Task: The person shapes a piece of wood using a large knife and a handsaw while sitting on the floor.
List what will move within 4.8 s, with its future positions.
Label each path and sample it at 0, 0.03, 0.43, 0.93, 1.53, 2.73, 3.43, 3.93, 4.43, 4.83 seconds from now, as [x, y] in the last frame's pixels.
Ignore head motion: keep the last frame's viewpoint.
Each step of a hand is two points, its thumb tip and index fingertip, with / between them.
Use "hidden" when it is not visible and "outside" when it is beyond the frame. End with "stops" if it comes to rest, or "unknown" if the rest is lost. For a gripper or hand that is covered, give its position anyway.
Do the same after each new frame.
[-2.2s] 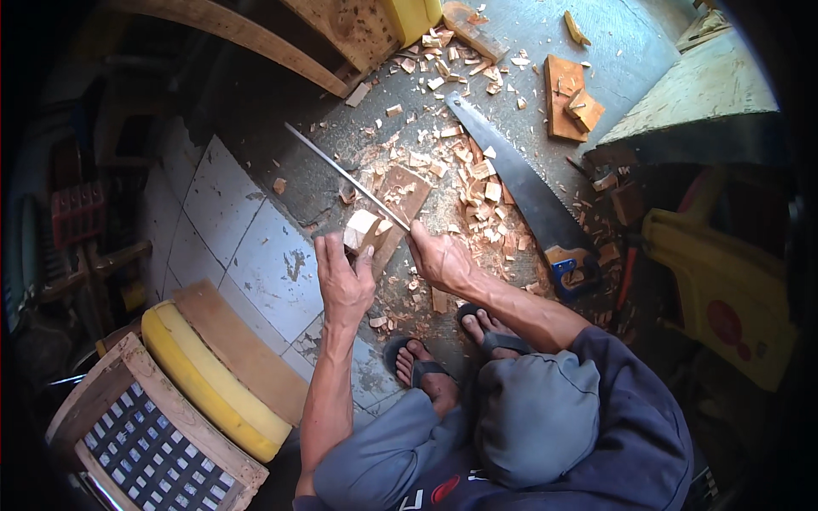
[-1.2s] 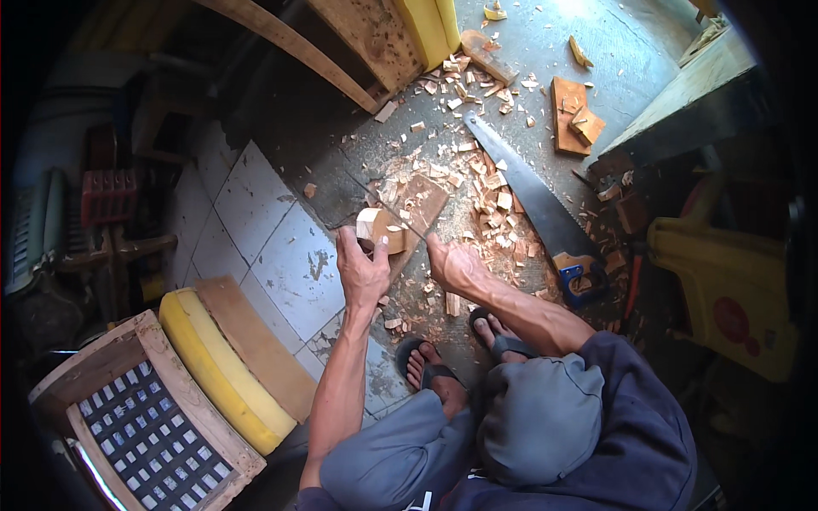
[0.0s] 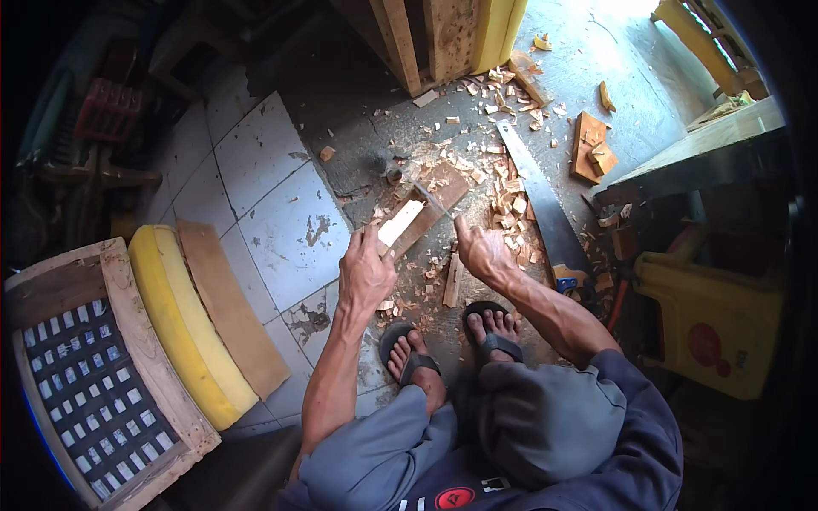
large knife with wooden handle: [435, 203] [425, 203] [408, 197] [401, 193] [432, 205] [434, 197] [400, 195] [435, 198] [422, 185] [415, 197]
left hand: [380, 256]/[368, 234] [378, 256]/[366, 232] [380, 258]/[384, 235] [379, 250]/[392, 232] [375, 240]/[360, 208] [386, 245]/[370, 219] [392, 245]/[376, 221] [399, 242]/[381, 216] [385, 244]/[378, 217] [382, 249]/[383, 217]
right hand: [453, 240]/[450, 232] [454, 237]/[452, 232] [456, 243]/[457, 238] [454, 245]/[457, 240] [462, 247]/[468, 244] [466, 238]/[468, 235] [447, 245]/[450, 237] [464, 238]/[468, 235] [463, 236]/[465, 230] [468, 241]/[470, 237]

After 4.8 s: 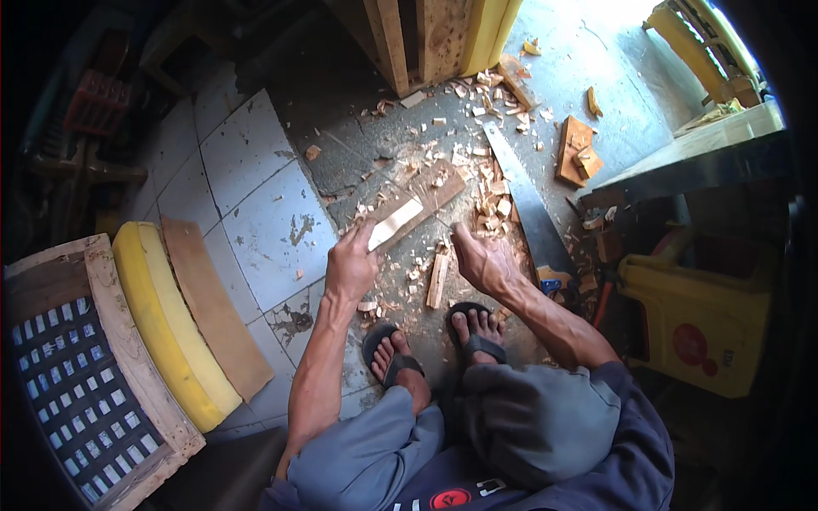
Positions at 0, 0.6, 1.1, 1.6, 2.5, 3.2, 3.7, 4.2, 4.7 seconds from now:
large knife with wooden handle: [406, 194] [444, 196] [452, 214] [452, 214] [452, 214] [452, 214] [441, 204] [408, 191] [390, 222]
curved carved wood piece: [394, 224] [380, 224] [402, 226] [381, 291] [383, 256] [404, 254] [365, 243] stops
left hand: [371, 246]/[373, 214] [370, 248]/[367, 236] [427, 275]/[390, 245] [386, 273]/[371, 243] [388, 284]/[384, 258] [385, 276]/[385, 234] [349, 236]/[329, 225] [350, 239]/[329, 228] [358, 244]/[335, 240]
right hand: [458, 241]/[460, 237] [470, 235]/[475, 219] [371, 244]/[419, 190] [371, 319]/[355, 279] [361, 280]/[386, 248] [411, 230]/[407, 221] [462, 254]/[472, 219] [450, 243]/[441, 215] [434, 258]/[434, 248]

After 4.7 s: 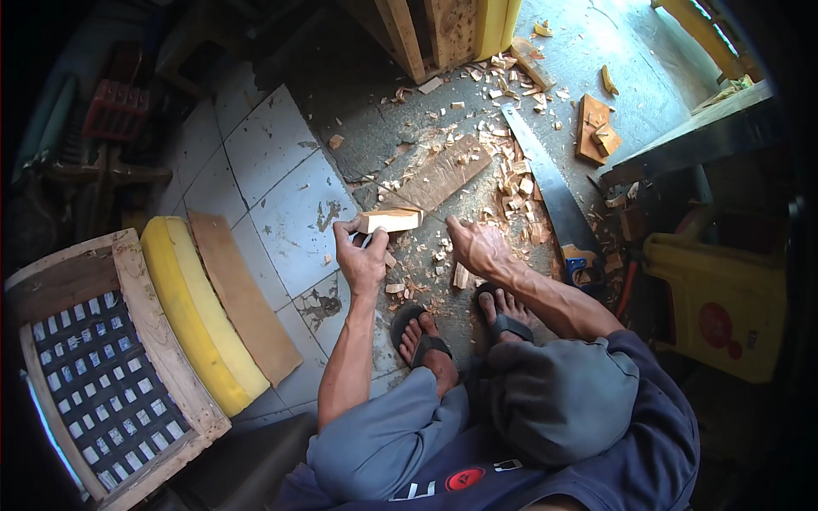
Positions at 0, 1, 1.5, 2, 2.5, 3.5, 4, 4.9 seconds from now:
large knife with wooden handle: [412, 204] [390, 204] [382, 204] [376, 200] [401, 203] [436, 185] [415, 183] [402, 178]
curved carved wood piece: [387, 221] [387, 219] [384, 219] [386, 221] [392, 223] [391, 216] [394, 210] [399, 204]
left hand: [381, 226]/[359, 224] [378, 226]/[355, 226] [371, 226]/[350, 226] [369, 226]/[356, 226] [379, 227]/[363, 228] [377, 223]/[361, 223] [386, 216]/[370, 217] [386, 213]/[373, 214]
right hand: [457, 238]/[457, 229] [444, 239]/[447, 234] [440, 237]/[442, 232] [435, 239]/[438, 233] [451, 238]/[450, 228] [471, 213]/[476, 213] [466, 213]/[466, 208] [463, 204]/[462, 204]

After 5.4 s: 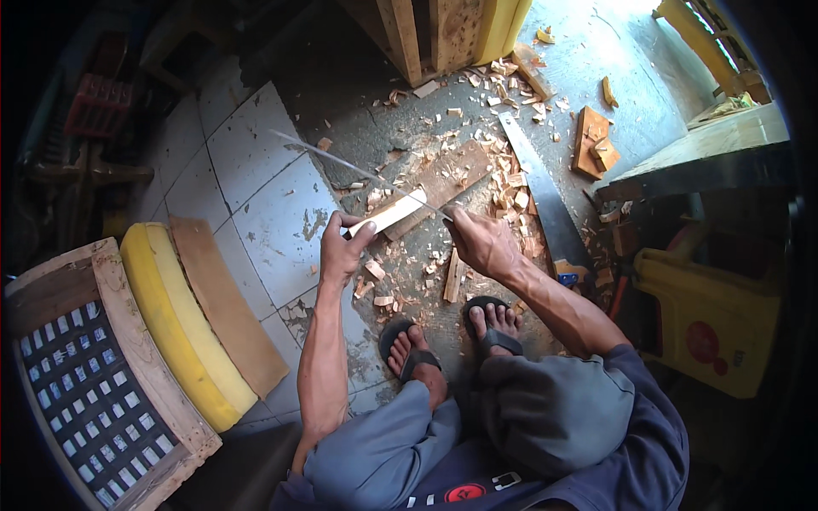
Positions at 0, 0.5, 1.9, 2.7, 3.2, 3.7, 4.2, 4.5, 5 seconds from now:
large knife with wooden handle: [389, 184] [403, 180] [433, 183] [428, 175] [442, 185] [446, 191] stops
left hand: [371, 224]/[361, 225] [374, 222]/[362, 220] [377, 208]/[373, 200] [368, 211]/[364, 204] [369, 211]/[365, 205] [373, 213]/[368, 205] [372, 210]/[368, 202] [372, 211]/[368, 202] [372, 218]/[368, 206]
right hand: [452, 224]/[455, 220] [459, 221]/[460, 215] [473, 219]/[480, 219] [480, 221]/[482, 219] [477, 224]/[483, 223] [476, 222]/[484, 222] [482, 225]/[488, 227] stops

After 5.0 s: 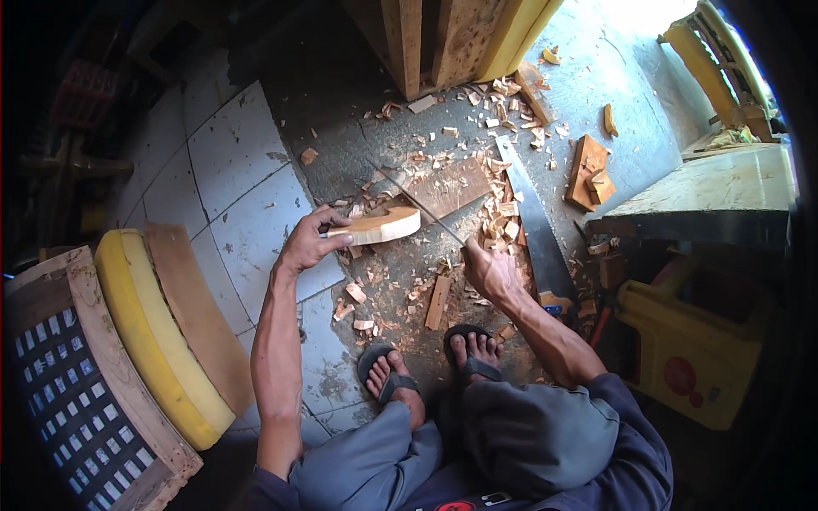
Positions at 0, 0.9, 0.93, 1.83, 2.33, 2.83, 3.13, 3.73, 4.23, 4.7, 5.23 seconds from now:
large knife with wooden handle: [431, 216] [417, 198] [429, 206] [417, 183] [385, 196] [402, 205] [399, 197] [410, 203] [413, 199] [410, 182] [433, 208]
curved carved wood piece: [377, 227] [382, 226] [381, 223] [385, 228] [381, 231] [386, 231] [389, 231] [395, 233] [398, 232] [395, 234] [402, 229]
left hand: [352, 242]/[348, 228] [362, 237]/[363, 226] [363, 238]/[363, 226] [371, 245]/[371, 235] [359, 235]/[377, 241] [366, 231]/[380, 240] [371, 231]/[384, 238] [382, 243]/[395, 249] [386, 248]/[398, 251] stops
right hand: [466, 252]/[472, 253] [459, 247]/[460, 241] [464, 246]/[463, 238] [458, 245]/[460, 243] [438, 260]/[440, 243] [445, 252]/[444, 239] [447, 250]/[448, 242] [453, 252]/[456, 248] [448, 248]/[454, 246] [447, 244]/[454, 244] [454, 251]/[460, 253]

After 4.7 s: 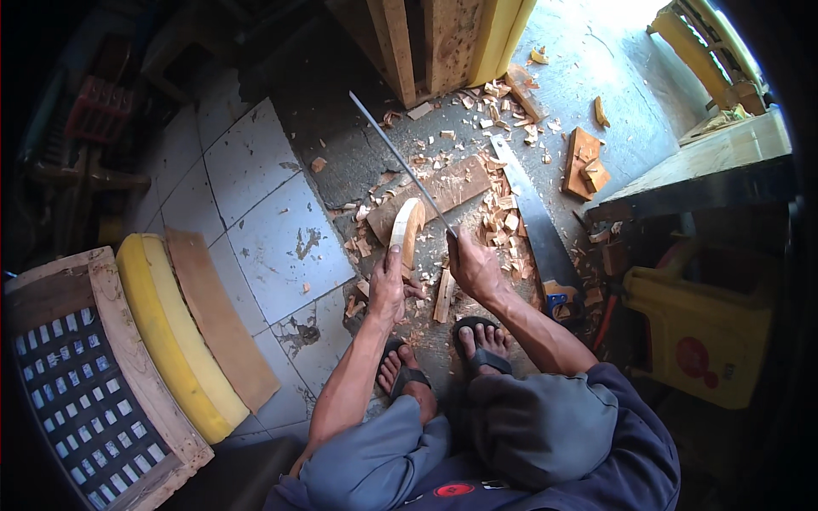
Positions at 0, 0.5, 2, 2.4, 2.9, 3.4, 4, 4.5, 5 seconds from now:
large knife with wooden handle: [417, 183] [440, 207] [422, 188] [424, 202] [425, 199] [441, 215] [420, 197] [410, 198] [393, 181]
curved carved wood piece: [405, 231] [412, 227] [401, 231] [398, 231] [400, 232] [384, 229] [384, 196] [381, 205] [389, 208]
left hand: [399, 244]/[411, 247] [401, 244]/[415, 249] [376, 246]/[401, 250] [373, 243]/[397, 245] [376, 243]/[400, 251] [391, 251]/[402, 236] [393, 204]/[385, 187] [382, 203]/[363, 191] [388, 202]/[370, 198]
right hand: [454, 238]/[461, 239] [462, 246]/[468, 248] [459, 243]/[462, 243] [455, 238]/[460, 236] [460, 235]/[464, 234] [465, 254]/[471, 256] [448, 245]/[453, 241] [439, 248]/[443, 235] [441, 242]/[439, 225]

